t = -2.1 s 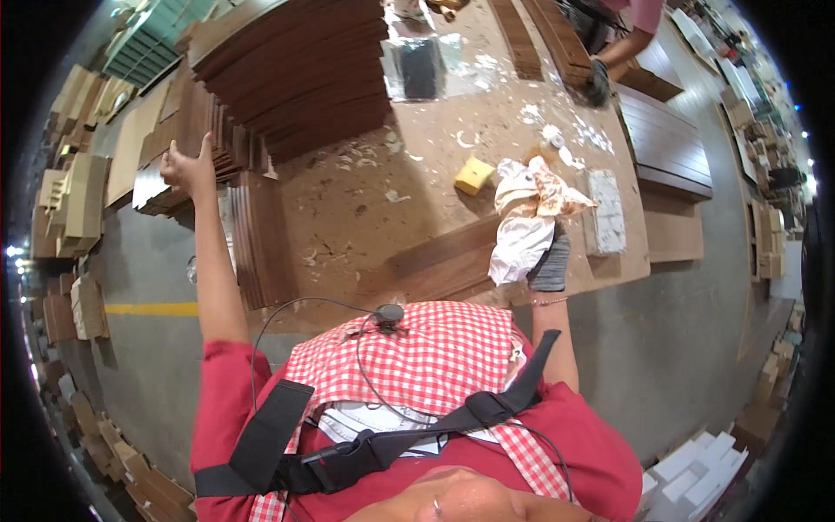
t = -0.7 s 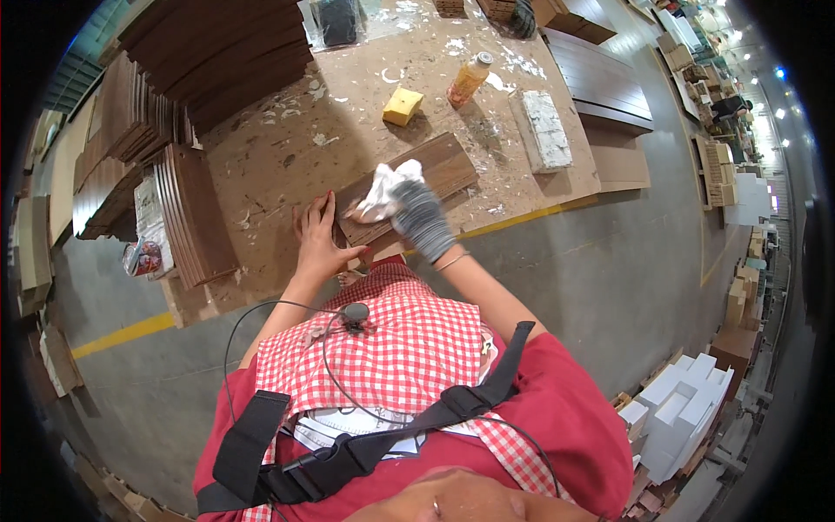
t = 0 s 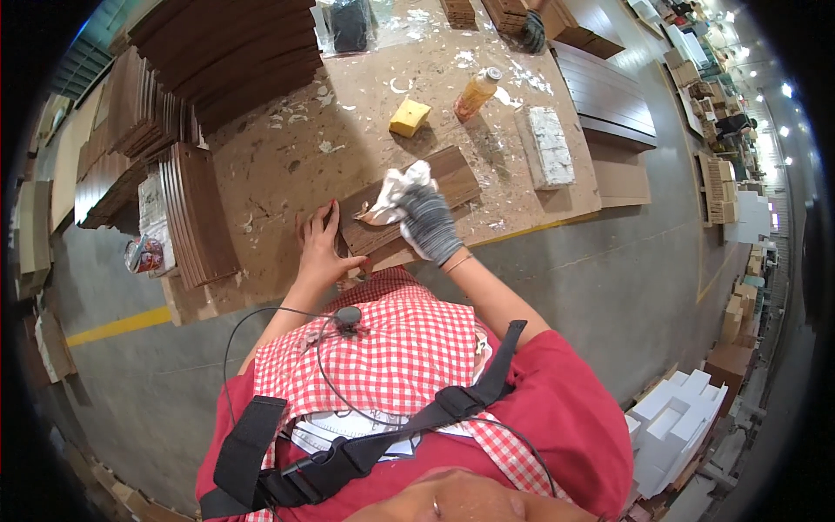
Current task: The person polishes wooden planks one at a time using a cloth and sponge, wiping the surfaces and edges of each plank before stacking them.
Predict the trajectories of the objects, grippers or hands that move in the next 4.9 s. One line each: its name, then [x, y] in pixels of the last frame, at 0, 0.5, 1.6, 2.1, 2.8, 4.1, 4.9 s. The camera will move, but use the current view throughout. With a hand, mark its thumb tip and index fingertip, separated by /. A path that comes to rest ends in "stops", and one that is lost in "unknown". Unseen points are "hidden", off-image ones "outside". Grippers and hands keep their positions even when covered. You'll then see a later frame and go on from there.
stained white cloth: [398, 193] [378, 231] [431, 209] [492, 183] [467, 187] [367, 218] [372, 219]
left hand: [365, 260]/[336, 201] [346, 235]/[349, 206] [339, 237]/[354, 207] [355, 238]/[361, 203] [365, 245]/[372, 209] [338, 198]/[349, 183] [165, 252]/[135, 273]
right hand: [417, 200]/[410, 190] [392, 247]/[386, 240] [434, 222]/[432, 213] [498, 177]/[505, 169] [477, 185]/[475, 180] [374, 229]/[379, 218] [377, 192]/[370, 176]

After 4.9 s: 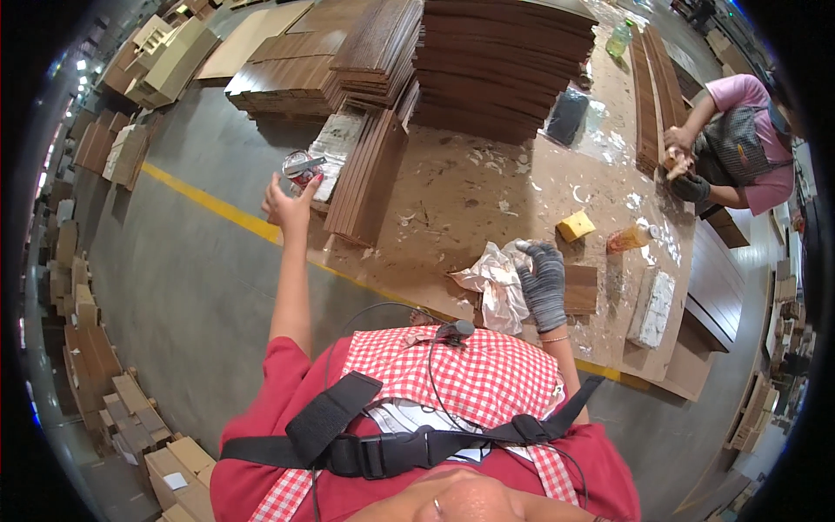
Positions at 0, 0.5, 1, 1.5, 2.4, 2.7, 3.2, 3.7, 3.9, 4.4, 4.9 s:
small red and white tin can: [301, 171] [308, 142] [322, 147] stops
flat metal scraper blade: [305, 166] [312, 141] [323, 140] [323, 140] [498, 254] [512, 270] [600, 304] [599, 301] [597, 299] [598, 295] [597, 290]
small piece of brown filler putty: hidden hidden [303, 188] [302, 198] [487, 256] [503, 272] [523, 300] [529, 312] stops
left hand: [313, 181]/[273, 174] [323, 151]/[293, 140] [317, 191]/[294, 180] [315, 199]/[300, 191] [490, 271]/[496, 251] [500, 284]/[506, 264] [520, 310]/[528, 292] [526, 323]/[533, 306] [525, 323]/[532, 304] stops
right hand: [517, 264]/[520, 249] [493, 252]/[492, 233] [468, 216]/[464, 194] [342, 144]/[339, 136] [519, 264]/[525, 262] [527, 284]/[533, 278] [603, 302]/[606, 296] stops

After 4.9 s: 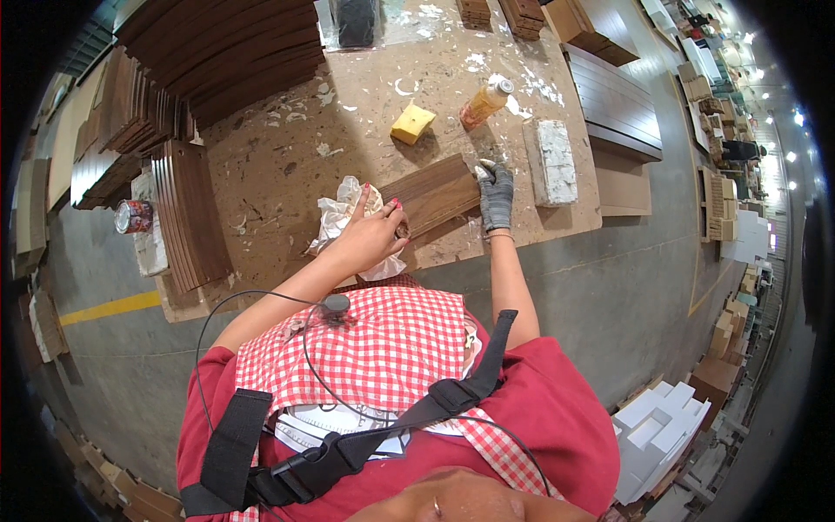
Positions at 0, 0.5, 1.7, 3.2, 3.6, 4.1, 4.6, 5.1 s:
small red and white tin can: [133, 217] [133, 217] [133, 217] [143, 235] [133, 243] stops
flat metal scraper blade: [472, 164] [473, 166] [473, 165] [363, 149] [330, 156] [325, 164] [262, 206] [126, 236]
small piece of brown filler putty: [401, 228] [401, 229] [378, 219] hidden hidden hidden hidden hidden
left hand: [404, 240]/[400, 214] [404, 240]/[399, 217] [380, 233]/[376, 210] [157, 230]/[132, 243] [149, 235]/[124, 250] [159, 230]/[129, 248] [271, 217]/[273, 211] [133, 235]/[136, 242]
right hand: [479, 171]/[484, 163] [480, 173]/[484, 165] [484, 167]/[485, 160] [390, 156]/[381, 151] [360, 160]/[351, 158] [356, 165]/[345, 164] [300, 213]/[293, 210] [326, 209]/[315, 200]

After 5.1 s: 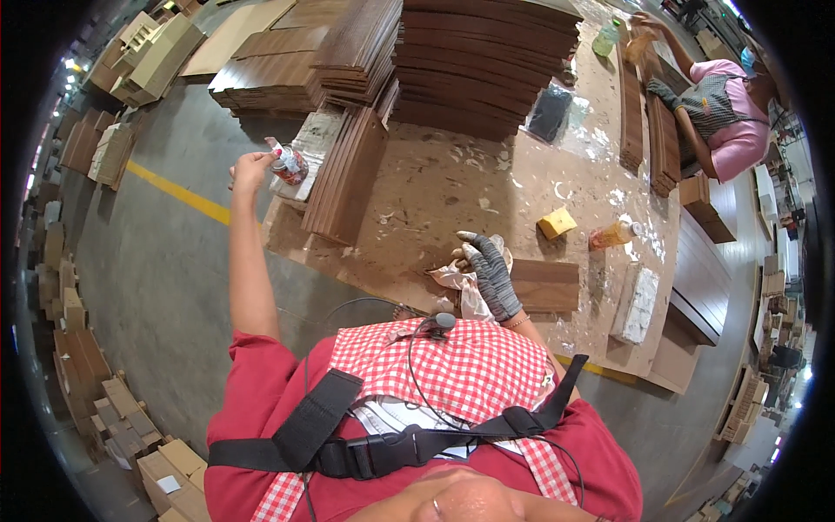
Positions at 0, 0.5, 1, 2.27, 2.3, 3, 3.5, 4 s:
stained white cloth: [470, 281] [473, 277] [532, 280] [571, 292] [566, 294] [598, 310] [516, 288] [483, 288]
flat metal scraper blade: [274, 147] [281, 151] [290, 155] stops
left hand: [277, 151]/[272, 160] [324, 151]/[318, 149] [441, 222]/[441, 208] [457, 313]/[466, 254] [457, 314]/[467, 254] [441, 303]/[445, 239] [452, 311]/[464, 250] [451, 301]/[465, 248]
right hand: [467, 249]/[460, 236] [472, 275]/[483, 246] [545, 285]/[554, 269] [590, 283]/[592, 275] [585, 281]/[586, 274] [613, 306]/[612, 293] [521, 286]/[522, 279] [474, 303]/[480, 290]

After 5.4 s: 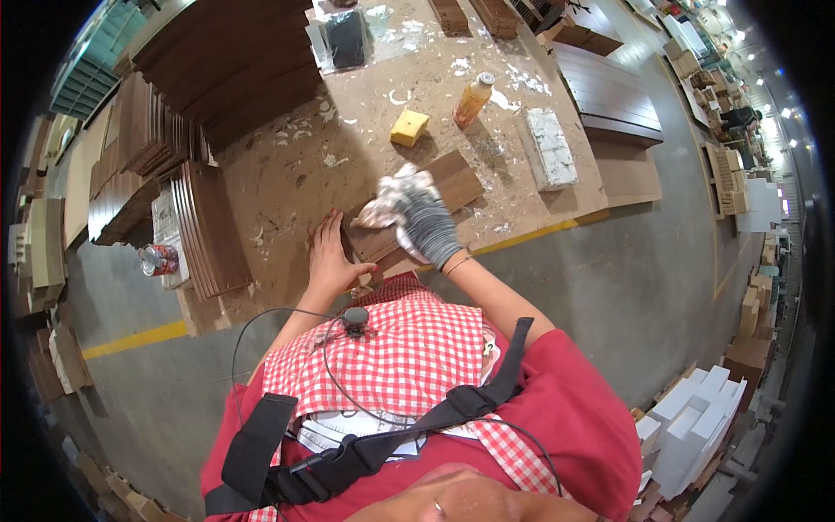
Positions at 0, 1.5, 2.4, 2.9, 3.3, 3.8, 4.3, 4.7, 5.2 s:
stained white cloth: [395, 202] [493, 165] [480, 174] [469, 156] [341, 194] [470, 175] [467, 176] [473, 135] [318, 218]
brown wooden plank: [412, 205] [396, 203] [366, 210] [368, 213] [390, 195] [362, 203] [362, 202] [352, 184] [338, 126]
left hand: [373, 267]/[339, 214] [320, 214]/[328, 211] [263, 219]/[284, 210] [282, 216]/[299, 218] [288, 201]/[315, 199] [260, 209]/[290, 201] [248, 202]/[307, 195] [282, 196]/[298, 187] [264, 184]/[314, 175]
right hand: [404, 216]/[400, 189] [501, 150]/[503, 143] [476, 172]/[465, 155] [477, 153]/[473, 132] [357, 214]/[341, 187] [470, 153]/[463, 143] [473, 149]/[466, 142] [477, 141]/[483, 124] [339, 247]/[317, 238]

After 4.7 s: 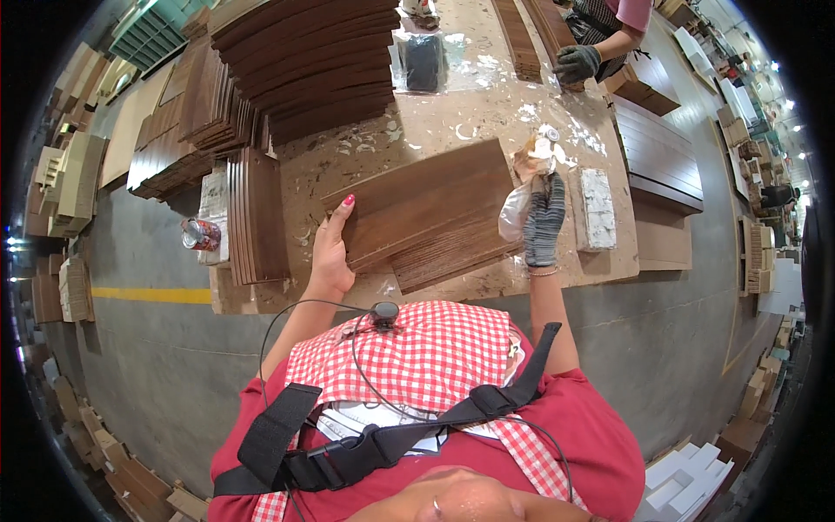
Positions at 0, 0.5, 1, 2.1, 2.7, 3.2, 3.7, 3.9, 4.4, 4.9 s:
stained white cloth: [528, 180] [377, 229] [539, 185] [557, 179] [369, 223] [451, 206] [405, 241] [480, 218] [375, 213] [352, 220]
brown wooden plank: [420, 205] [416, 149] [421, 197] [429, 214] [425, 233] [417, 247] [421, 244] [411, 243] [428, 238] [438, 235]
left hand: [347, 201]/[363, 196] [333, 186]/[380, 188] [321, 212]/[343, 207] [325, 236]/[333, 233] [348, 222]/[373, 224] [346, 231]/[366, 240] [356, 229]/[374, 231] [378, 244]/[372, 235] [394, 254]/[389, 236] [387, 253]/[381, 228]
right hand: [532, 187]/[539, 172] [391, 260]/[372, 248] [548, 181]/[545, 167] [573, 190]/[568, 171] [382, 244]/[377, 218] [448, 223]/[450, 205] [416, 259]/[410, 239] [488, 230]/[489, 217] [409, 225]/[405, 200] [381, 233]/[381, 208]

